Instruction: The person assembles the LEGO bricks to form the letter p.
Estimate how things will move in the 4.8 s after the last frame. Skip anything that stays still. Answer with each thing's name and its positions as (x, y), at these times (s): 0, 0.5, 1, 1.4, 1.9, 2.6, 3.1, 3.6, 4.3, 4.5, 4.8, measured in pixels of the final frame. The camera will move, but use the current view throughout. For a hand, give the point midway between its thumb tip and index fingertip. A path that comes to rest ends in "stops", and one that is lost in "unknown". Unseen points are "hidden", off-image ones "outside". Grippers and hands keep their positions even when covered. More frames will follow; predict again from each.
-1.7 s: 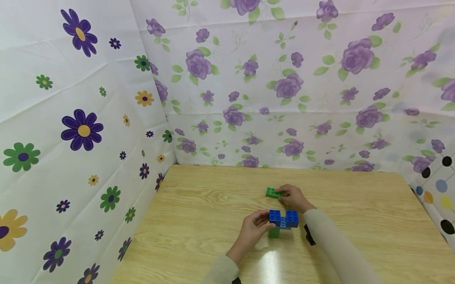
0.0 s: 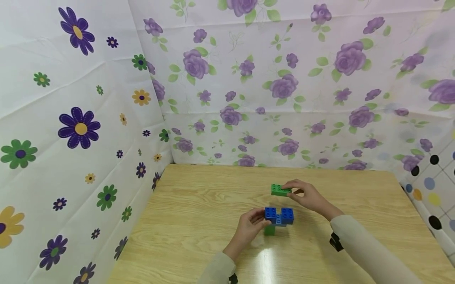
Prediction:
green 2x4 LEGO brick: (281, 190) (280, 197) (276, 207) stops
right hand: (280, 190) (280, 197) (276, 207) (276, 208) (276, 209) (276, 212) (276, 213) (284, 206) (289, 212) stops

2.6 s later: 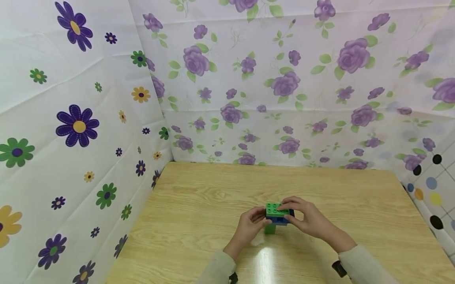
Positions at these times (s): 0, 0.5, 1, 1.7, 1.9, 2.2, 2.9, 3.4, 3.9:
green 2x4 LEGO brick: (277, 210) (277, 209) (277, 210) (277, 210) (278, 210) (277, 208) (275, 200) stops
right hand: (277, 212) (277, 212) (284, 205) (290, 212) (289, 212) (289, 210) (287, 205) (286, 206) (283, 209)

